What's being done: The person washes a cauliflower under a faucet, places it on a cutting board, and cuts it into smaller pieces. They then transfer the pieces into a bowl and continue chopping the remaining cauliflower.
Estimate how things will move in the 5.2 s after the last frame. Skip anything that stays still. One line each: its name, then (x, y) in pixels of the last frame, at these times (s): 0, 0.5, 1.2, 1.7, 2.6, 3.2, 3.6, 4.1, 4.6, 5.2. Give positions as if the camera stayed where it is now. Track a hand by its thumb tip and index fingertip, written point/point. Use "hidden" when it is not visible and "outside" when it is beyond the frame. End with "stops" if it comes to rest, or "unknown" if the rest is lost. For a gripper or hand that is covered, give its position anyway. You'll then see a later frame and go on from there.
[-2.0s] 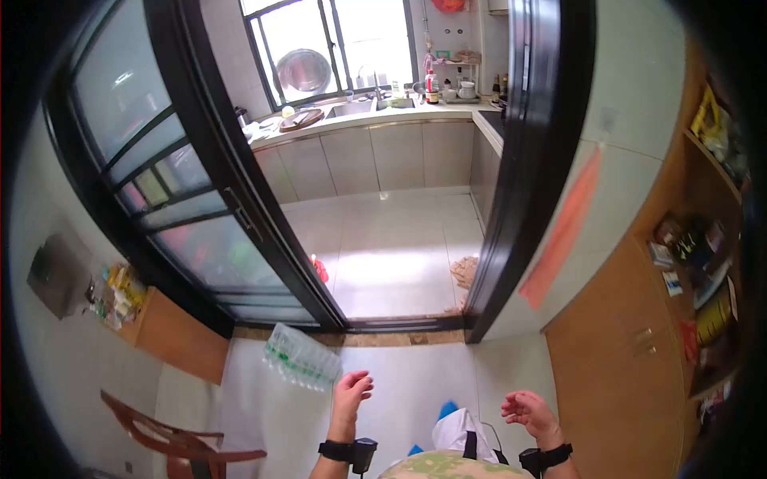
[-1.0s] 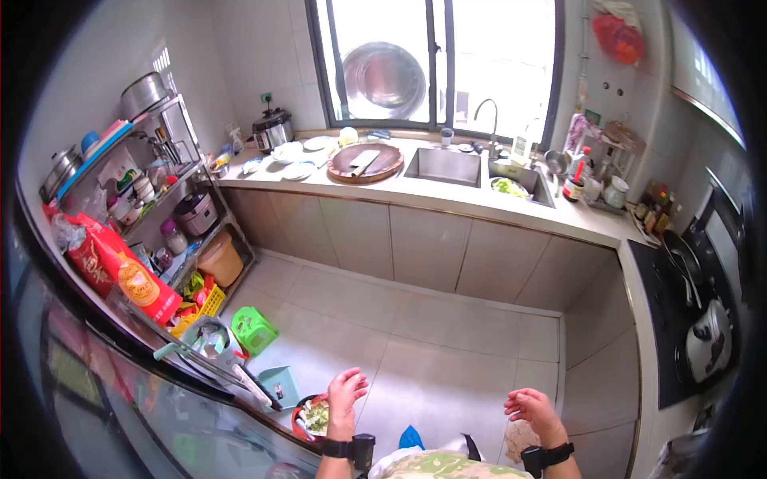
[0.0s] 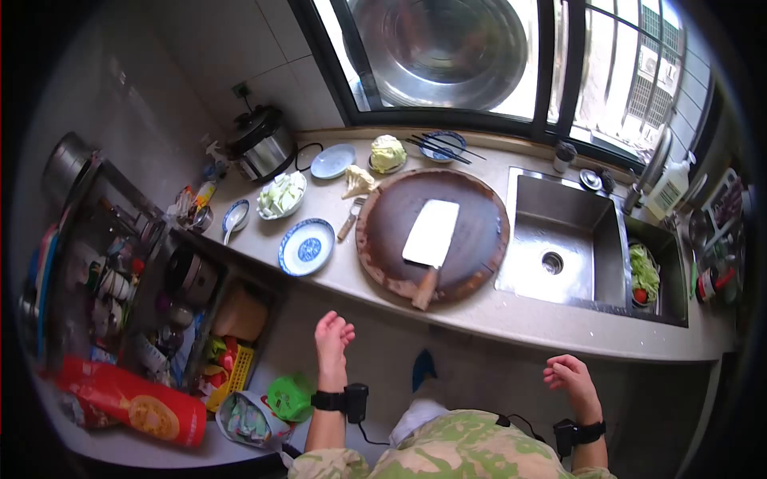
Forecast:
cauliflower: (358, 182) (358, 182) (353, 168) (452, 214) (632, 237) (614, 227) (617, 232) (611, 242) (614, 245) (617, 245)
cleaver with wooden handle: (430, 241) (429, 234) (450, 215) stops
left hand: (340, 320)/(334, 314) (326, 211)/(322, 207) (356, 185)/(344, 172) (431, 221)/(438, 220) (620, 232)/(624, 239) (607, 233)/(600, 227) (611, 244)/(604, 235) (596, 231)/(587, 235) (596, 232)/(597, 237) (604, 234)/(603, 241)
right hand: (553, 367)/(548, 363) (425, 289)/(422, 271) (453, 246)/(456, 222) (456, 229)/(469, 202) (658, 247)/(654, 245) (634, 185)/(634, 191) (625, 227)/(617, 222) (613, 246)/(614, 234) (612, 251)/(622, 230) (618, 251)/(623, 234)

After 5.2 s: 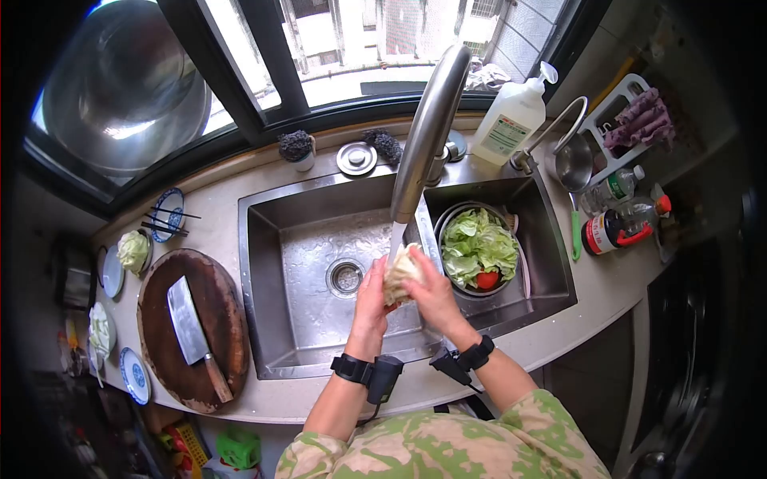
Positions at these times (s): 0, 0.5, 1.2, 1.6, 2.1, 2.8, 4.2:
cauliflower: (401, 273) (391, 273) (396, 280) (384, 283) (385, 285) (386, 286) (376, 283)
left hand: (375, 262)/(386, 261) (395, 283)/(370, 268) (375, 293)/(365, 278) (367, 289)/(365, 275) (364, 273)/(348, 275) (383, 281)/(377, 273) (380, 281)/(372, 269)
right hand: (404, 283)/(413, 247) (395, 281)/(418, 254) (411, 266)/(402, 264) (395, 273)/(389, 265) (389, 292)/(392, 270) (407, 282)/(401, 273) (399, 283)/(392, 291)

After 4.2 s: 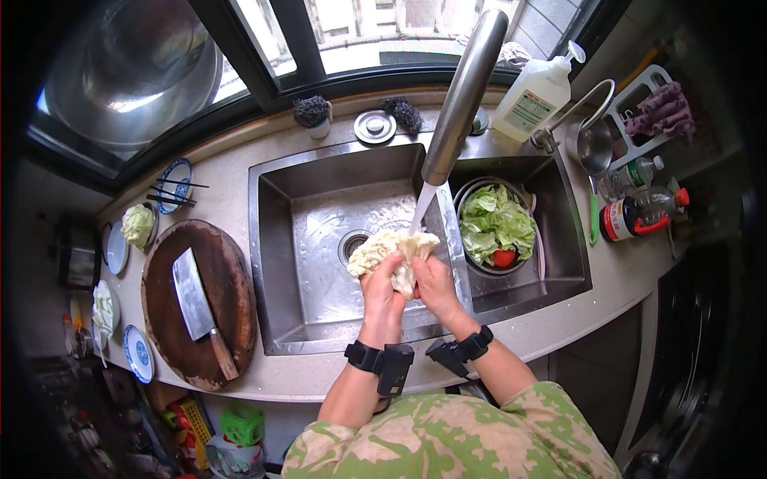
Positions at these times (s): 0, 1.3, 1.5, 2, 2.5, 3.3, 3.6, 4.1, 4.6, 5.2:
cauliflower: (393, 255) (401, 246) (410, 249) (404, 265) (356, 271) (160, 318) (156, 307) (155, 324) (155, 330) (146, 320)
cleaver with wooden handle: (195, 303) (195, 303) (195, 303) (195, 303) (195, 303) (195, 303) (191, 300) (186, 297) (166, 354) (152, 335)
metal faucet handle: (477, 125) (477, 125) (477, 125) (475, 123) (462, 113) stops
left hand: (397, 253)/(389, 241) (410, 239)/(398, 232) (416, 243)/(416, 235) (386, 249)/(409, 254) (367, 263)/(339, 266) (170, 314)/(160, 301) (161, 304)/(151, 291) (158, 335)/(152, 328) (167, 349)/(148, 340) (166, 338)/(158, 337)
right hand: (417, 256)/(409, 264) (428, 267)/(436, 264) (445, 257)/(448, 246) (484, 115)/(479, 113) (452, 110)/(441, 110) (267, 366)/(261, 351) (213, 349)/(201, 323) (208, 358)/(204, 339) (188, 392)/(187, 376) (162, 358)/(163, 348)

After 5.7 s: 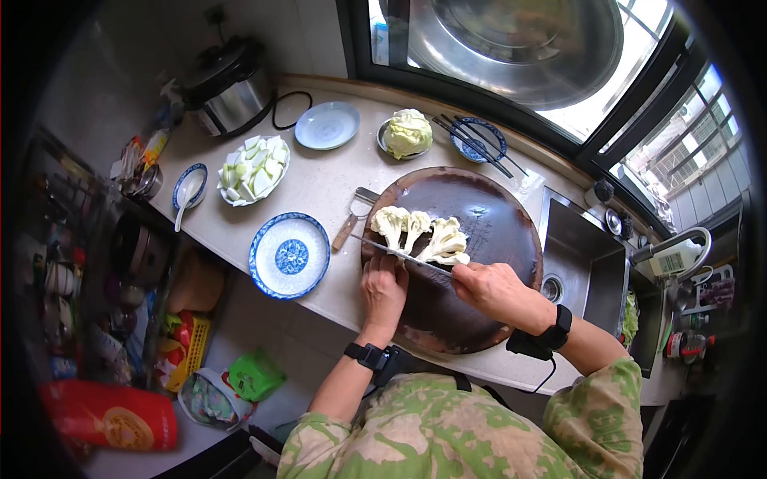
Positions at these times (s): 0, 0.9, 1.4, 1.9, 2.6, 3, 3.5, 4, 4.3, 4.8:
cauliflower: (418, 236) (406, 243) (406, 243) (406, 243) (455, 250) (472, 255) (462, 274) (437, 259) stops
cleaver with wooden handle: (404, 256) (436, 264) (461, 230) (444, 291) (515, 283) (524, 279) (479, 262) (517, 274) (510, 273) (516, 246)
small cauliflower stem piece: hidden hidden hidden hidden hidden hidden (482, 275) (477, 293) (473, 305) outside
left hand: (397, 268)/(393, 260) (406, 299)/(403, 299) (326, 474)/(326, 474) (304, 469)/(301, 467) (448, 267)/(441, 253) (460, 273)/(482, 253) (466, 293)/(462, 263) (480, 277)/(488, 264) (462, 313)/(471, 302) outside
right hand: (457, 288)/(464, 281) (488, 294)/(490, 290) (510, 262)/(504, 242) (493, 324)/(490, 316) (525, 334)/(527, 336) (527, 333)/(527, 332) (496, 331)/(504, 289) (523, 329)/(538, 295) (527, 326)/(536, 290) (539, 287)/(538, 268)

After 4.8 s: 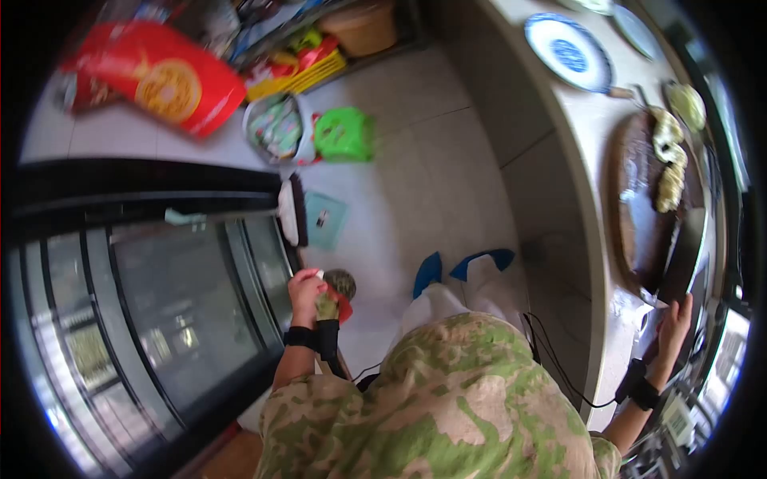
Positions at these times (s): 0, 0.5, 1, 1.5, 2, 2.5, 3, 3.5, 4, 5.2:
cauliflower: (670, 188) (670, 188) (670, 188) (670, 188) (670, 188) (670, 188) (670, 188) (670, 188) (670, 188) (663, 226)
cleaver with wooden handle: (682, 257) (690, 245) (686, 266) (685, 261) (666, 248) (661, 245) (662, 239) (666, 249) (685, 292) (683, 241)
small cauliflower stem piece: (319, 274) (304, 327) (423, 258) (649, 227) (651, 222) (654, 222) (652, 222) (652, 222) (671, 249) (671, 249)
left hand: (321, 280)/(319, 269) (306, 332)/(302, 325) (412, 263)/(413, 239) (650, 221)/(651, 218) (643, 227)/(656, 223) (646, 225)/(659, 222) (646, 221)/(657, 220) (646, 221)/(655, 216) (680, 240)/(686, 234) (659, 236)/(672, 226)
right hand: (675, 301)/(683, 288) (686, 285)/(691, 273) (670, 306)/(671, 294) (666, 318)/(676, 304) (658, 318)/(672, 297) (661, 311)/(672, 292) (662, 308)/(671, 290) (663, 313)/(672, 294) (674, 346)/(689, 322) (667, 308)/(679, 292)

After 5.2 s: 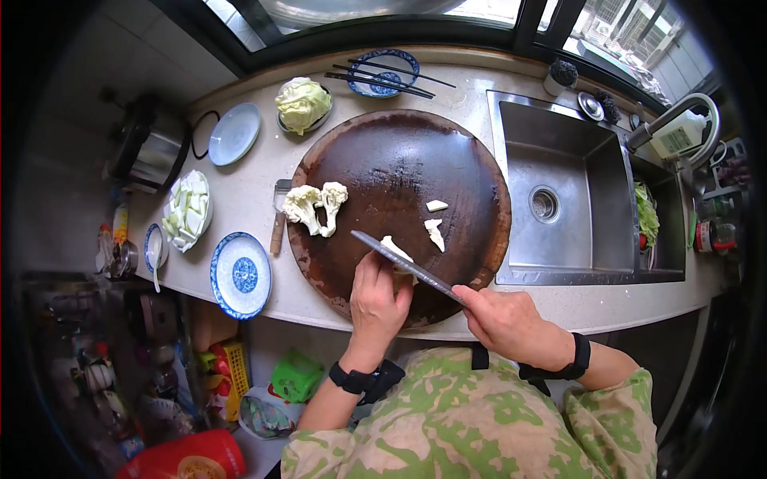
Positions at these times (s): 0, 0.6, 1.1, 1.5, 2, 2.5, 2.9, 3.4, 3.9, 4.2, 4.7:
cauliflower: (397, 259) (399, 265) (400, 264) (398, 260) (398, 263) (399, 262) (402, 268) (401, 278) (400, 276) (398, 276) (393, 266)
cleaver with wooden handle: (405, 265) (408, 252) (405, 257) (395, 257) (389, 248) (392, 262) (399, 240) (396, 261) (396, 261) (390, 270) (389, 270)
left hand: (401, 279)/(394, 258) (406, 271)/(395, 256) (405, 272)/(396, 257) (405, 272)/(395, 253) (404, 273)/(394, 259) (406, 272)/(392, 256) (405, 277)/(388, 257) (399, 285)/(383, 269) (399, 287)/(382, 273) (399, 289)/(383, 276) (391, 279)/(378, 269)
right hand: (472, 314)/(462, 289) (469, 303)/(460, 283) (466, 301)/(458, 283) (464, 299)/(457, 282) (451, 288)/(451, 277) (460, 299)/(460, 288) (457, 287)/(452, 274) (460, 291)/(462, 282) (460, 296)/(462, 288) (455, 298)/(458, 291) (456, 305)/(454, 293)

